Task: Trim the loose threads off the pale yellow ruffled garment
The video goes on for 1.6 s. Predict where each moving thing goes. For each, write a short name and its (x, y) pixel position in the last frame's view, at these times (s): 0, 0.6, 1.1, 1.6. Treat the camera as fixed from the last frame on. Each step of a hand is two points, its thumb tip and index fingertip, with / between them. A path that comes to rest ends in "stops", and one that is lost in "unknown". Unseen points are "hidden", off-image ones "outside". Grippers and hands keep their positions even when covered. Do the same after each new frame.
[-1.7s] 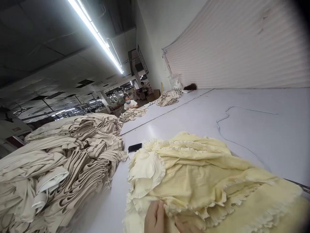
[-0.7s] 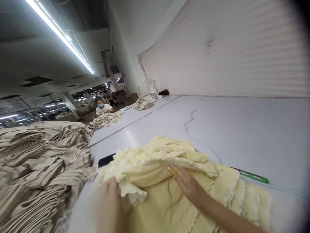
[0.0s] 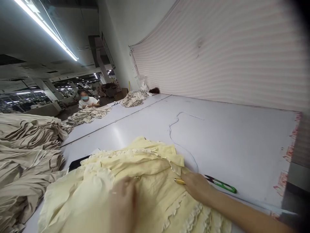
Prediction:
pale yellow ruffled garment: (131, 178) (132, 190) (134, 191) (135, 190)
yellow-handled pointed pick tool: (180, 182) (177, 176) (194, 203) (187, 201)
left hand: (134, 188)/(136, 182) (175, 204)/(178, 198) (175, 195)/(178, 194) (172, 189)/(176, 192)
right hand: (185, 182)/(185, 183) (185, 175)/(175, 173) (199, 205)/(187, 194) (189, 204)/(179, 195)

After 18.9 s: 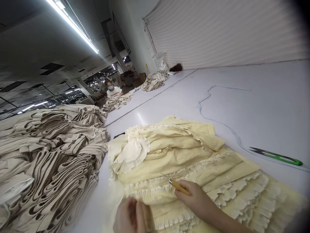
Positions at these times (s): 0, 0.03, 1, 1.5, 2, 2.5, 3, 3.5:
pale yellow ruffled garment: (174, 172) (174, 171) (170, 165) (174, 170) (172, 164) (175, 163) (171, 162) (174, 165)
yellow-handled pointed pick tool: (179, 187) (179, 184) (201, 154) (227, 166) (219, 162) (259, 186) (252, 185) (246, 185)
left hand: (145, 201)/(138, 197) (145, 201)/(138, 197) (157, 195)/(154, 191) unknown
right hand: (176, 188)/(184, 196) (176, 187)/(184, 195) (207, 157)/(204, 156) (227, 167)/(226, 170) (232, 164)/(228, 166) (260, 184)/(239, 170) (248, 187)/(228, 172) (253, 187)/(231, 174)

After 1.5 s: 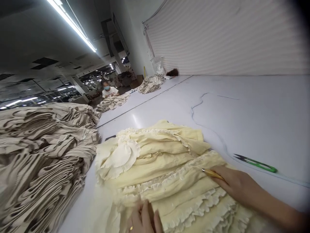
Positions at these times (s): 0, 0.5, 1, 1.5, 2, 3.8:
pale yellow ruffled garment: (162, 176) (161, 170) (163, 169) (160, 168) (162, 172) (159, 176)
yellow-handled pointed pick tool: (212, 173) (206, 168) (239, 193) (233, 193) (228, 193) (201, 197)
right hand: (212, 174)/(211, 176) (217, 171)/(214, 173) (240, 192)/(222, 178) (230, 194)/(214, 179) (234, 195)/(215, 182) (212, 206)/(197, 191)

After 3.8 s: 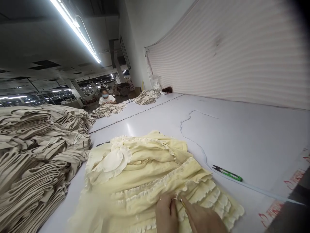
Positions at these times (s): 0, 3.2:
pale yellow ruffled garment: (148, 184) (146, 196)
left hand: (172, 201)/(178, 198) (111, 232)/(117, 232)

